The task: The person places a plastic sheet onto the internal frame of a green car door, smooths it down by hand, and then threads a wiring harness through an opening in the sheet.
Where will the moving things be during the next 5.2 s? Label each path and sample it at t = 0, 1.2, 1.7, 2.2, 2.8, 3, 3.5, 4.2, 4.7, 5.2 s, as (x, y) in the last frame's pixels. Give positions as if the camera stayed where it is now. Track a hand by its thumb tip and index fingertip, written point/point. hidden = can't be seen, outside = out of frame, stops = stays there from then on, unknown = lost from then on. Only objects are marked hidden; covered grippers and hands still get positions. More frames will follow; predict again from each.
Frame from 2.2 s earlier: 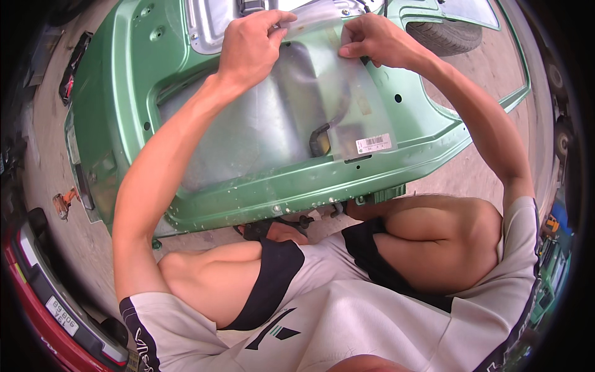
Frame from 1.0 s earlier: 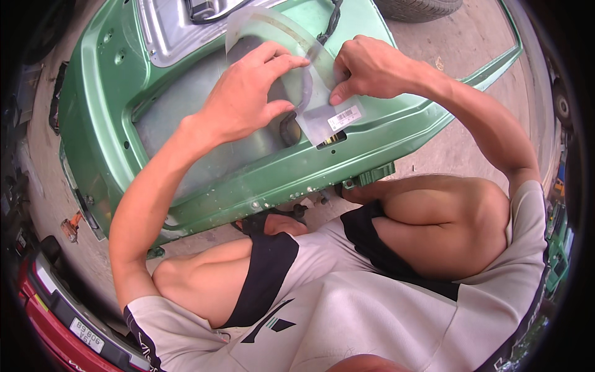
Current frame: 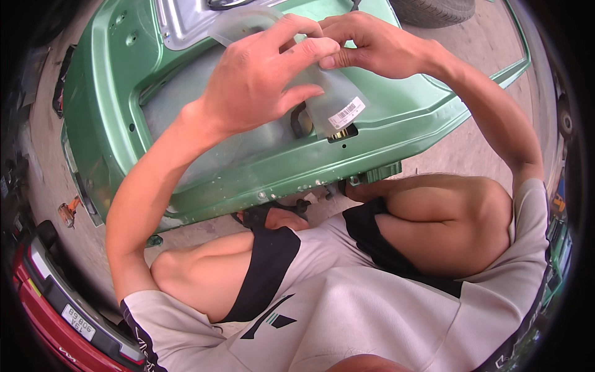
translucent plastic sheet with barcode label: (314, 80) (281, 95) (290, 99) (285, 106) (259, 69) (264, 69) (269, 64) (296, 73) (284, 78) (285, 81)
black wiring harness: (354, 7) (334, 72) (339, 66) (317, 72) (309, 73) (314, 71) (315, 72) (318, 51) stops
left hand: (309, 92)/(334, 55) (324, 59)/(325, 42) (327, 67)/(331, 34) (317, 63)/(344, 38) (295, 113)/(303, 106) (296, 114)/(306, 107) (293, 119)/(291, 113) (283, 57)/(280, 38) (244, 11)/(246, 3) (277, 1)/outside
right hand: (327, 76)/(325, 67) (359, 59)/(354, 57) (350, 104)/(353, 83) (361, 112)/(348, 108) (344, 125)/(328, 105) (350, 116)/(338, 107) (354, 122)/(354, 117) (324, 30)/(337, 21) (345, 41)/(358, 32) (322, 1)/outside

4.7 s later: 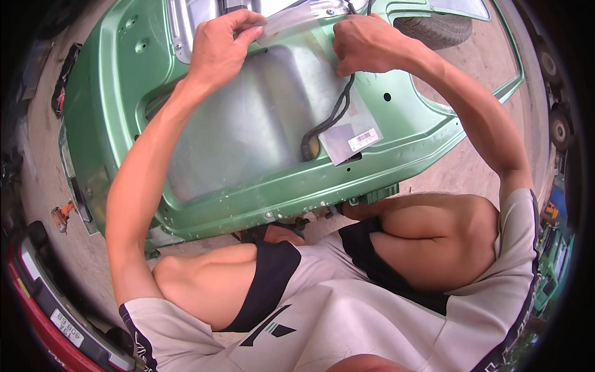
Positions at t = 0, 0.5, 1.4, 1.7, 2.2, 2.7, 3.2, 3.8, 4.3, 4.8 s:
translucent plastic sheet with barcode label: (293, 100) (292, 104) (291, 113) (293, 112) (294, 112) (294, 114) (293, 115) (295, 112) (296, 109) (297, 122)
left hand: (259, 29)/(261, 21) (291, 23)/(285, 16) (290, 41)/(272, 43) (286, 36)/(272, 41) (289, 37)/(276, 41) (289, 33)/(276, 37) (286, 39)/(268, 41) (288, 39)/(269, 42) (292, 50)/(273, 50) (309, 93)/(324, 65)
right hand: (353, 67)/(365, 59) (334, 26)/(332, 10) (326, 34)/(340, 36) (327, 33)/(333, 34) (309, 23)/(321, 31) (307, 24)/(323, 33) (309, 23)/(325, 35) (309, 24)/(329, 35) (323, 37)/(335, 38) (368, 126)/(366, 110)

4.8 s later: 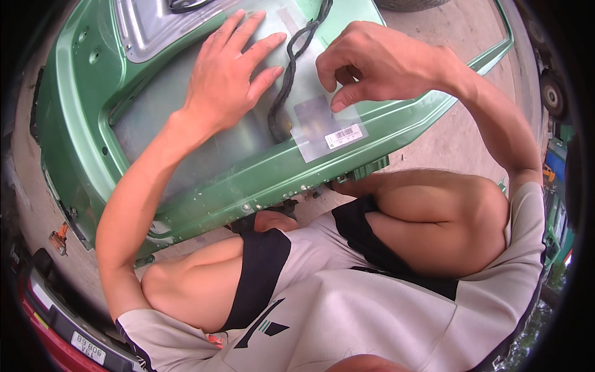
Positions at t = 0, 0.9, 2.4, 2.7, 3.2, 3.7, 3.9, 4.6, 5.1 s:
translucent plastic sheet with barcode label: (260, 102) (258, 85) (259, 78) (249, 72) (244, 77) (240, 75) (238, 75) (240, 77) (244, 83)
black wiring harness: (293, 56) (293, 56) (293, 56) (299, 57) (295, 60) (290, 64) (287, 67) (291, 66) (297, 65)
left hand: (272, 67)/(284, 34) (256, 30)/(250, 2) (260, 105)/(254, 95) (273, 118)/(274, 108) (279, 132)/(286, 117) (273, 135)/(275, 107) (275, 132)/(273, 104) (273, 127)/(295, 117) (277, 130)/(291, 117)
right hand: (342, 96)/(339, 78) (343, 160)/(338, 129) (344, 118)/(345, 105) (342, 117)/(318, 106) (335, 121)/(306, 108) (332, 128)/(315, 111) (321, 131)/(317, 113) stops

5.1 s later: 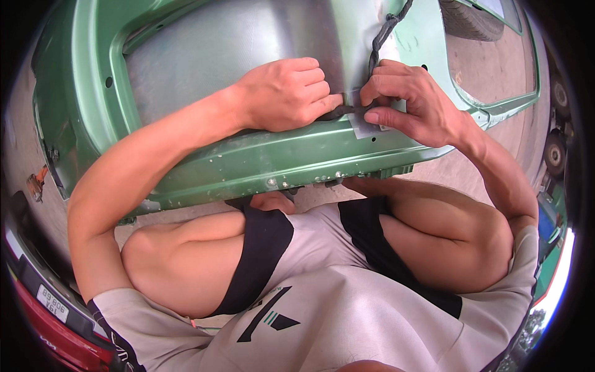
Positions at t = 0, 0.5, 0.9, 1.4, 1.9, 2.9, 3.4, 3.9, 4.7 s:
translucent plastic sheet with barcode label: (297, 46) (296, 47) (297, 41) (289, 45) (286, 47) (301, 54) (283, 55) (291, 64) (294, 47)
black wiring harness: (377, 48) (373, 48) (372, 47) (370, 48) (372, 47) (354, 40) (354, 39) (357, 41) (365, 39)
left hand: (314, 107)/(333, 97) (313, 104)/(325, 94) (315, 105)/(319, 97) (313, 105)/(319, 92) (307, 96)/(325, 92) (252, 115)/(287, 101) (266, 115)/(273, 110) (263, 115)/(264, 109) (319, 117)/(314, 109)
right hand: (372, 120)/(371, 104) (364, 119)/(369, 100) (359, 121)/(377, 100) (359, 129)/(370, 96) (361, 132)/(374, 96) (359, 110)/(344, 79) (356, 109)/(337, 81) (362, 111)/(355, 80) (389, 111)/(395, 94)

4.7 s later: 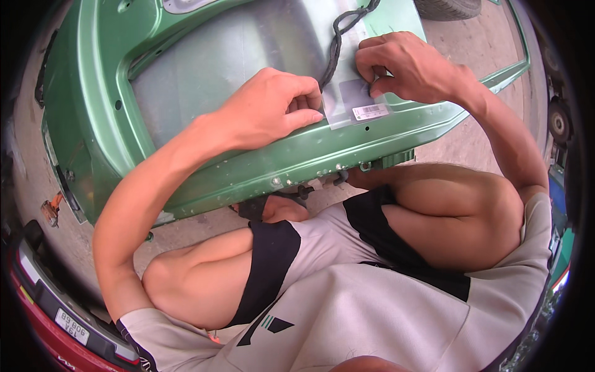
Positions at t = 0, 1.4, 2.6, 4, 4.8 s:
translucent plastic sheet with barcode label: (281, 56) (280, 64) (290, 54) (289, 57) (297, 62)
left hand: (314, 117)/(308, 110) (282, 122)/(291, 114) (300, 111)/(323, 57) outside outside
right hand: (379, 101)/(381, 83) (386, 109)/(382, 103) (336, 16)/outside outside outside

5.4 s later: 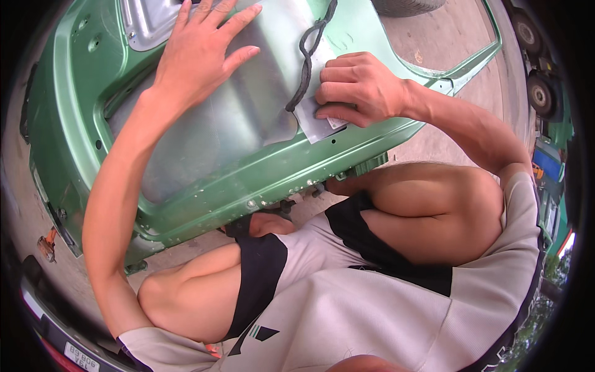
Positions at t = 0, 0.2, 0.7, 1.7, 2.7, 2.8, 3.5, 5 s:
translucent plastic sheet with barcode label: (262, 88) (263, 89) (263, 87) (265, 96) (266, 91) (262, 91) (264, 102) (239, 88)
black wiring harness: (308, 56) (308, 56) (311, 46) (312, 54) (329, 37) (323, 35) (313, 45) (313, 45)
left hand: (247, 50)/(252, 10) (251, 39)/(260, 1) (270, 57)/(285, 22) (294, 64)/(311, 46) (297, 57)/(297, 43) (293, 60)/(295, 47) (284, 86)/(300, 70) (322, 191)/(346, 149)
right hand: (328, 125)/(330, 108) (329, 118)/(329, 100) (322, 1)/outside (332, 24)/(328, 21) (353, 21)/(339, 1) (355, 10)/outside outside (328, 71)/(329, 62)

